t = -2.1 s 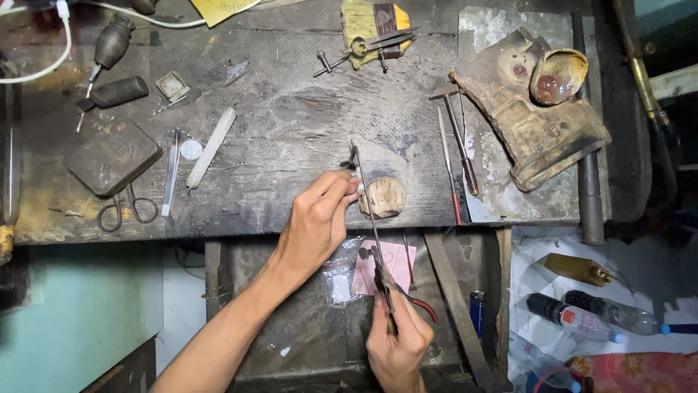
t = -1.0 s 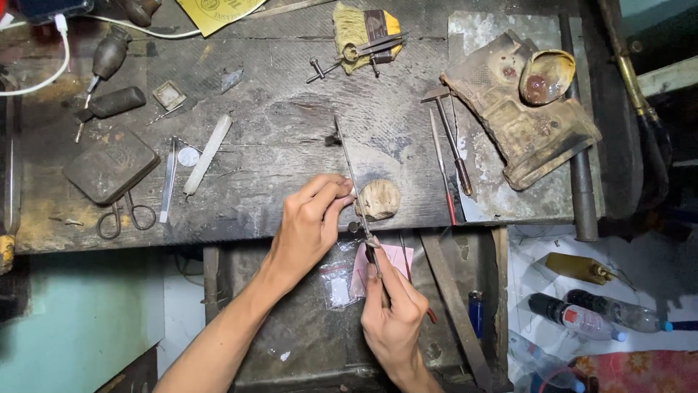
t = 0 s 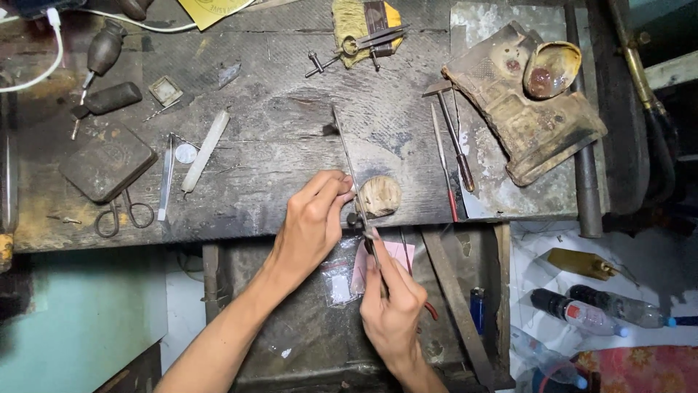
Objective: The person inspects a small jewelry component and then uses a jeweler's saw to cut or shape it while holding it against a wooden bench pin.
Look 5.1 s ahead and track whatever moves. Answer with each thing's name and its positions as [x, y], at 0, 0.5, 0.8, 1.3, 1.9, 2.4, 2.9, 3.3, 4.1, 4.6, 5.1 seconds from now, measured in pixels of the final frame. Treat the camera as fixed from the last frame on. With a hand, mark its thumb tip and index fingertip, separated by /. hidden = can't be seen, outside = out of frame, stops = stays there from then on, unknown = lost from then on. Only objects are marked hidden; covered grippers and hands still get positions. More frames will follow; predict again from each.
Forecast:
jeweler's saw: [358, 196] [369, 214] [360, 200] [359, 195] [359, 200] [368, 220] [364, 203] [358, 200] [358, 196] [366, 213] [358, 200]
right hand: [374, 263]/[377, 237] [380, 284]/[387, 259] [378, 270]/[380, 246] [370, 264]/[376, 241] [371, 268]/[377, 242] [376, 287]/[378, 273] [378, 272]/[384, 250] [376, 267]/[379, 244] [375, 265]/[376, 239] [380, 277]/[386, 252] [379, 268]/[378, 241]

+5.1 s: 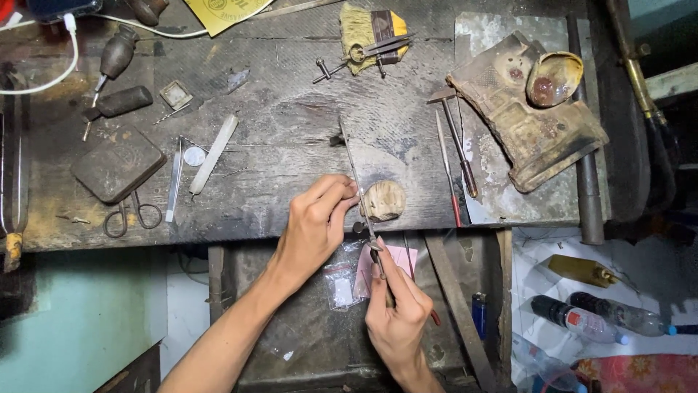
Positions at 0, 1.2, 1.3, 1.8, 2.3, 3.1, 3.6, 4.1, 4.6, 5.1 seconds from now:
jeweler's saw: [363, 204] [364, 206] [368, 224] [442, 228] [450, 224] [362, 213] [364, 204] [362, 203] [361, 201] [366, 212]
left hand: [348, 195]/[353, 195] [346, 193]/[350, 201] [346, 193]/[351, 198] [353, 198]/[360, 174] [372, 210]/[352, 194] [356, 201]/[353, 200] [352, 200]/[353, 197] stops
right hand: [383, 272]/[382, 244] [377, 272]/[383, 251] [381, 283]/[383, 260] [420, 293]/[436, 271] [416, 293]/[433, 272] [384, 277]/[386, 252] [377, 269]/[380, 248] [374, 267]/[377, 245] [374, 267]/[376, 246] [379, 277]/[379, 254]

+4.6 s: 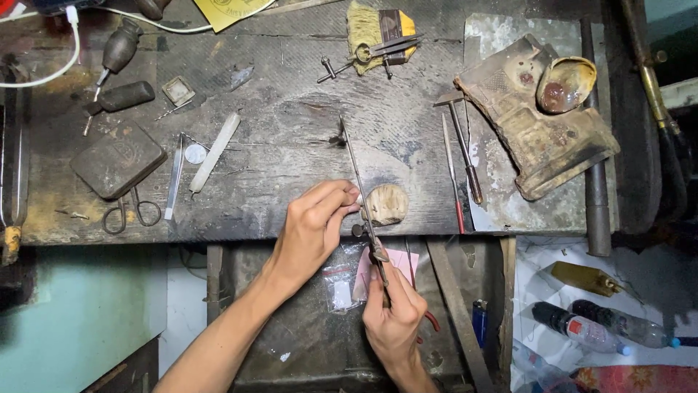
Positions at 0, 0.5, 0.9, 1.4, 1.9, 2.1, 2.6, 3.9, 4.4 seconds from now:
jeweler's saw: [364, 205] [368, 216] [387, 226] [377, 203] [373, 226] [370, 219] [377, 235] [392, 226] [375, 205]
right hand: [375, 273]/[378, 252] [380, 283]/[381, 259] [383, 296]/[386, 285] [376, 269]/[377, 249] [380, 292]/[380, 277] [379, 288]/[384, 267] [387, 303]/[394, 280] [382, 297]/[389, 271] [376, 274]/[378, 251]

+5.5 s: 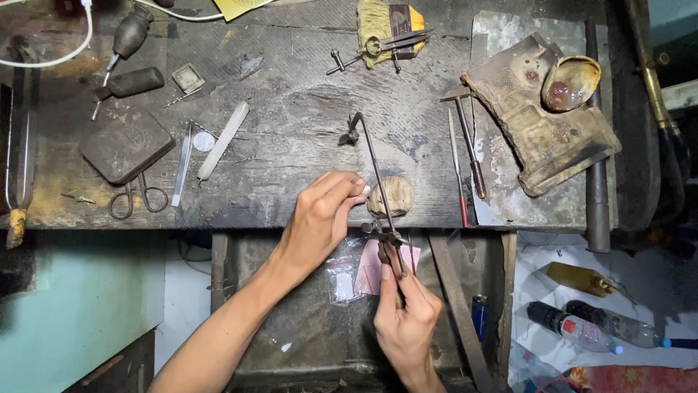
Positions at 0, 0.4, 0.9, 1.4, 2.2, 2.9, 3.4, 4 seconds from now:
jeweler's saw: [384, 201] [386, 221] [395, 224] [386, 203] [385, 218] [379, 223] [388, 233] [376, 209]
right hand: [386, 271]/[385, 252] [390, 292]/[394, 268] [394, 294]/[398, 275] [388, 274]/[389, 253] [386, 287]/[392, 264] [382, 292]/[383, 278] [390, 298]/[391, 282] [387, 278]/[393, 254]

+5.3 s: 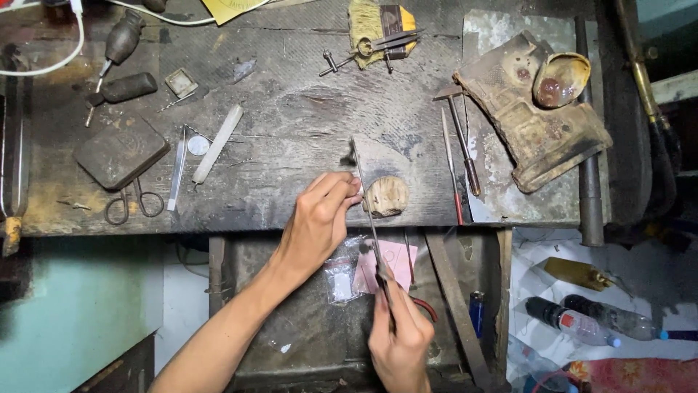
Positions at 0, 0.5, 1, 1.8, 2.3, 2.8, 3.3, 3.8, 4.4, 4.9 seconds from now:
jeweler's saw: [373, 226] [379, 231] [370, 209] [373, 220] [368, 200] [371, 222] [385, 211] [375, 201] [380, 225] [369, 211]
right hand: [379, 296]/[383, 277] [383, 302]/[387, 282] [383, 279]/[389, 256] [382, 289]/[389, 267] [377, 268]/[381, 241] [374, 288]/[380, 262] [385, 282]/[389, 260] [379, 273]/[383, 248] [384, 296]/[391, 275] [379, 275]/[384, 253]

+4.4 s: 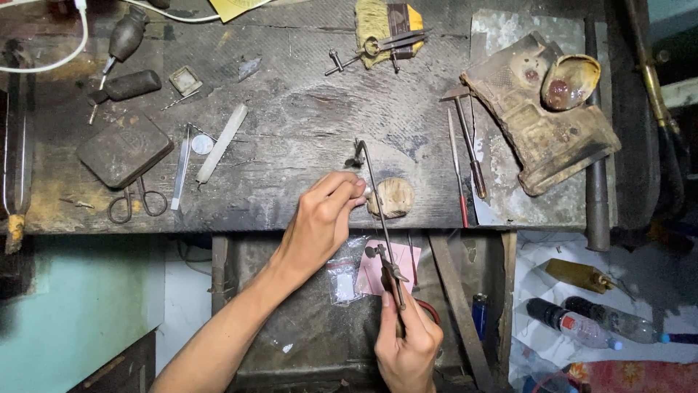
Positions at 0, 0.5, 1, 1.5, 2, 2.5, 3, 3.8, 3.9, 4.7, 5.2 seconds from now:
jeweler's saw: [385, 227] [374, 212] [382, 226] [373, 214] [372, 210] [375, 219] [383, 236] [373, 208] [372, 209] [373, 209] [373, 216]
right hand: [388, 298]/[395, 278] [384, 277]/[388, 255] [389, 294]/[394, 272] [390, 281]/[392, 255] [384, 282]/[389, 256] [382, 289]/[392, 264] [391, 305]/[397, 285] [385, 278]/[391, 256] [384, 277]/[390, 254] [380, 273]/[386, 247] [380, 283]/[388, 257]

